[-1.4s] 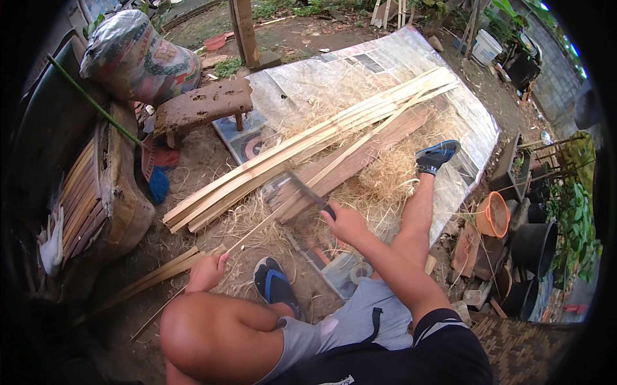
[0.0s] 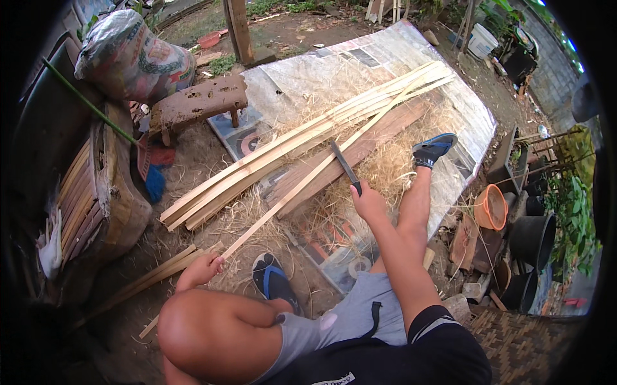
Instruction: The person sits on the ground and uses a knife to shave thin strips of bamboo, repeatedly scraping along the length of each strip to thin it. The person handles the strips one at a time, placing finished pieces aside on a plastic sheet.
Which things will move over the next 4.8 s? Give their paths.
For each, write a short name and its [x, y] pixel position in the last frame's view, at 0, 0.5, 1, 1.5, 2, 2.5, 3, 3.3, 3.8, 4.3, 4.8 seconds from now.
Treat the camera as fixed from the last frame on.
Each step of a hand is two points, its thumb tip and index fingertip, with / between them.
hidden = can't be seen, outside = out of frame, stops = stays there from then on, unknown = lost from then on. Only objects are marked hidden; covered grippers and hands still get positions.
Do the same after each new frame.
knife with black handle: [347, 168] [271, 241] [346, 167] [316, 178] [289, 216] [302, 198] [306, 186] [354, 161] [348, 154] [294, 201] [308, 193]
long thin bamboo strip: [294, 192] [279, 207] [278, 211] [268, 209] [277, 204] [279, 205] [276, 203] [274, 208] [265, 212] stops
left hand: [223, 257]/[220, 269] [240, 248]/[232, 254] [214, 265]/[207, 270] [205, 270]/[202, 279] [211, 266]/[208, 274] [204, 277]/[206, 290] [212, 266]/[214, 275] [209, 276]/[208, 283] [215, 263]/[213, 277] [227, 255]/[223, 270] [224, 261]/[224, 272]
right hand: [346, 192]/[354, 188] [301, 242]/[304, 223] [348, 189]/[357, 182] [333, 199]/[341, 195] [322, 213]/[329, 202] [321, 218]/[327, 207] [321, 209]/[326, 196] [355, 183]/[363, 181] [347, 181]/[355, 180] [315, 216]/[322, 206] [322, 222]/[328, 209]

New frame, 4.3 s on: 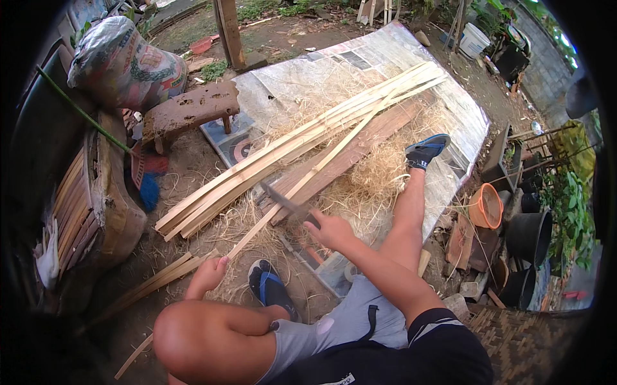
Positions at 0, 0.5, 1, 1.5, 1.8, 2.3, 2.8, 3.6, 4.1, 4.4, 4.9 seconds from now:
knife with black handle: [291, 206] [306, 198] [365, 160] [300, 200] [336, 174] [368, 160] [359, 159] [364, 169] [338, 176] [311, 194] [315, 196]
long thin bamboo strip: [268, 216] [266, 217] [264, 225] [261, 226] [257, 227] [252, 227] [255, 232] [255, 232] [253, 235] [251, 238] [250, 243]
left hand: [226, 260]/[222, 275] [222, 266]/[223, 277] [205, 281]/[205, 290] [231, 259]/[224, 263] [206, 277]/[200, 280] [193, 285]/[189, 291] [198, 286]/[195, 293] [209, 276]/[209, 282] [227, 258]/[221, 264] [225, 261]/[221, 271] [210, 275]/[207, 292]
right hand: [313, 221]/[320, 211] [319, 227]/[326, 213] [362, 181]/[372, 182] [304, 233]/[314, 221] [341, 198]/[351, 192] [370, 180]/[378, 183] [353, 184]/[363, 187] [362, 191]/[371, 192] [332, 205]/[342, 202] [321, 218]/[330, 211] [317, 221]/[326, 217]

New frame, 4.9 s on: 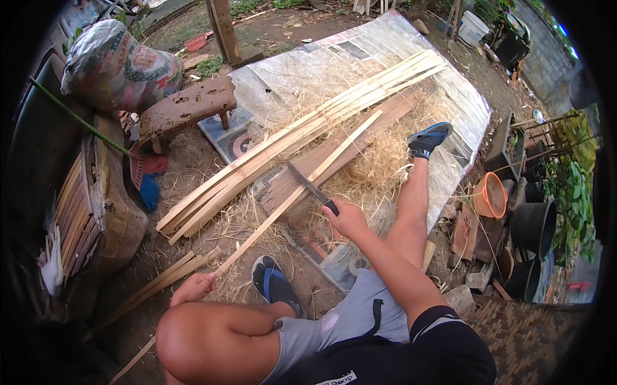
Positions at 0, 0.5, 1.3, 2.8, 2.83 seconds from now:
knife with black handle: [313, 189] [294, 212] [280, 231] [272, 237] [271, 240]
long thin bamboo strip: [251, 240] [244, 241] [243, 241] [237, 242] [238, 243]
left hand: [211, 274]/[210, 291] [202, 280]/[203, 294] [235, 254]/[228, 257] [231, 255]/[223, 259] [231, 255]/[223, 259]
right hand: [317, 214]/[326, 210] [323, 217]/[331, 210] [315, 231]/[321, 215] [304, 235]/[313, 224] [307, 234]/[316, 223]

